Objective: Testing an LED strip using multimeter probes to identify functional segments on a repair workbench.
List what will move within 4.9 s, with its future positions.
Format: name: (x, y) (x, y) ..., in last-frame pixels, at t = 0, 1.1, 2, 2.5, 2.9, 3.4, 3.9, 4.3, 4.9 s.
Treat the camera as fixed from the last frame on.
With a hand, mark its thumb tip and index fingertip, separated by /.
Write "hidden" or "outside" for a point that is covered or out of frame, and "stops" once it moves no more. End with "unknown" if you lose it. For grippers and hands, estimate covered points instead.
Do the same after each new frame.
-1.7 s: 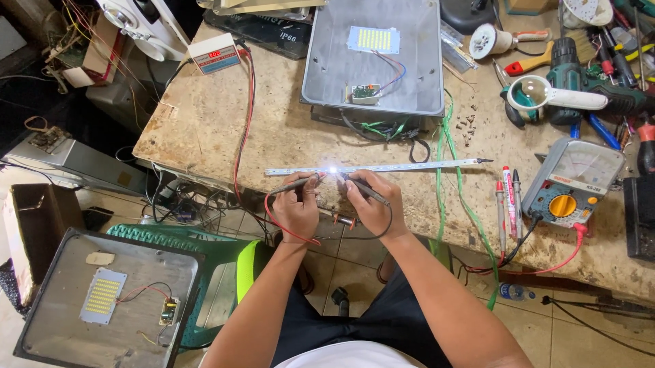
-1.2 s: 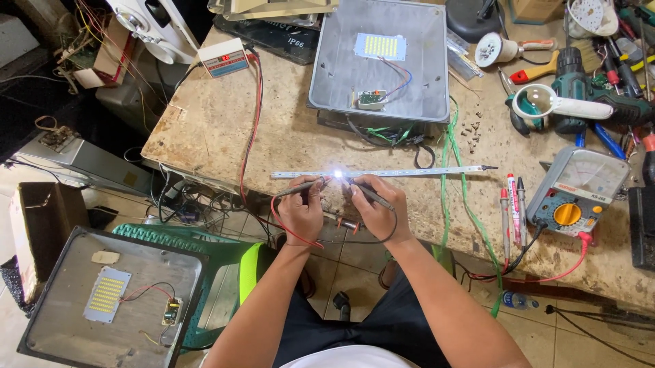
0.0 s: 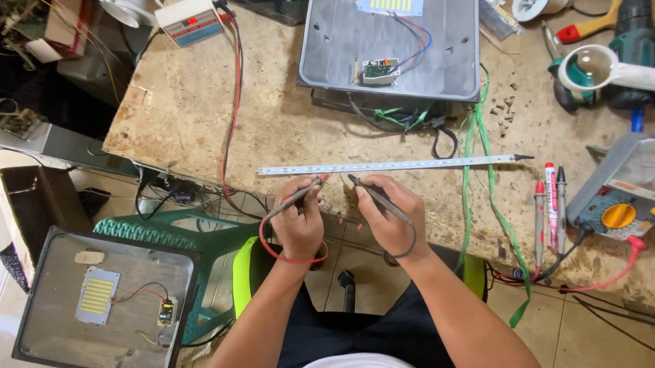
red-tipped test probe with red lead: (297, 196) (255, 172) (241, 187) (254, 157) (255, 172) (254, 165) (231, 203) (263, 195) (265, 202)
black test probe with black lead: (379, 198) (378, 187) (371, 195) (371, 195) (371, 195) (377, 191) (385, 204) (364, 193) (346, 202)
left hand: (312, 185)/(309, 183) (249, 161)/(256, 154) (250, 210)/(230, 190) (246, 177)/(238, 164) (246, 180)/(255, 163) (247, 170)/(257, 164) (244, 197)/(236, 187) (269, 196)/(273, 181) (277, 195)/(275, 193)
right hand: (362, 186)/(362, 182) (392, 179)/(378, 173) (361, 220)/(358, 214) (356, 226)/(353, 214) (352, 285)/(346, 275) (385, 195)/(369, 189) (379, 217)/(374, 208) (350, 189)/(354, 173) (326, 188)/(329, 186)

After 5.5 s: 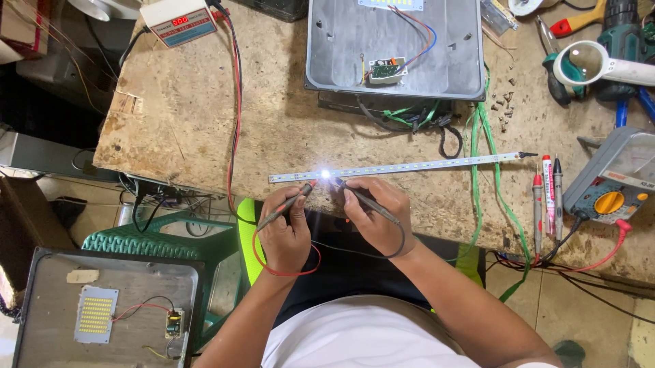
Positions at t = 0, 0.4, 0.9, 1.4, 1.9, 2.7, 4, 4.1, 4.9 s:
red-tipped test probe with red lead: (287, 204) (286, 206) (286, 207) (274, 209) stops
left hand: (300, 196)/(296, 194) (299, 196)/(296, 193) (302, 198)/(297, 194) (285, 202)/(283, 200) (289, 200)/(286, 200) stops

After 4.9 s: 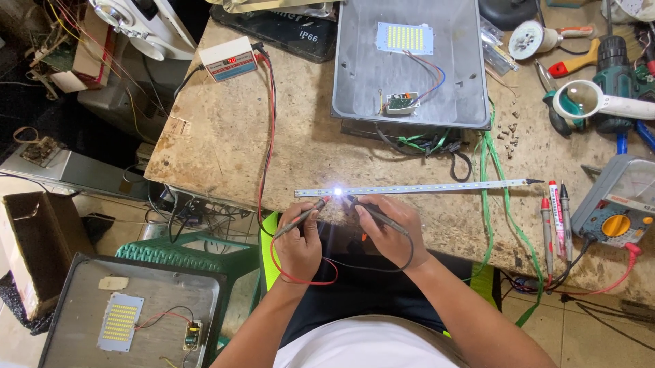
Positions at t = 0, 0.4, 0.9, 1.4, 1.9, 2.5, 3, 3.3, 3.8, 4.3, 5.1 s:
left hand: (314, 210)/(310, 208) (314, 210)/(310, 208) (313, 210)/(311, 207) (304, 209)/(302, 208) stops

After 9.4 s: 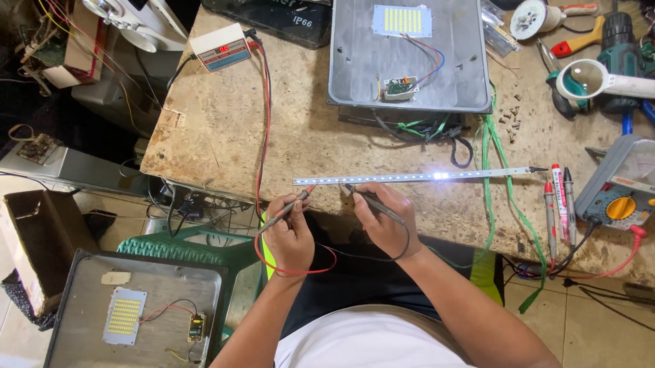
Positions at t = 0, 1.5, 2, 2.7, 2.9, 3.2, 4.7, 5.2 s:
black test probe with black lead: (376, 203) (360, 203) (360, 203) (359, 204) (358, 205) (358, 205) (352, 205) (352, 206)
left hand: (295, 202)/(294, 200) (294, 202)/(293, 200) (295, 202)/(294, 199) (294, 202)/(294, 200) (298, 198)/(296, 198) (298, 197)/(296, 197) (282, 208)/(284, 203) (286, 205)/(286, 202)
right hand: (358, 193)/(360, 189) (340, 195)/(344, 190) (340, 194)/(344, 189) (340, 195)/(342, 191) (338, 196)/(340, 192) (337, 196)/(341, 191) (330, 198)/(336, 193) (330, 198)/(337, 193)

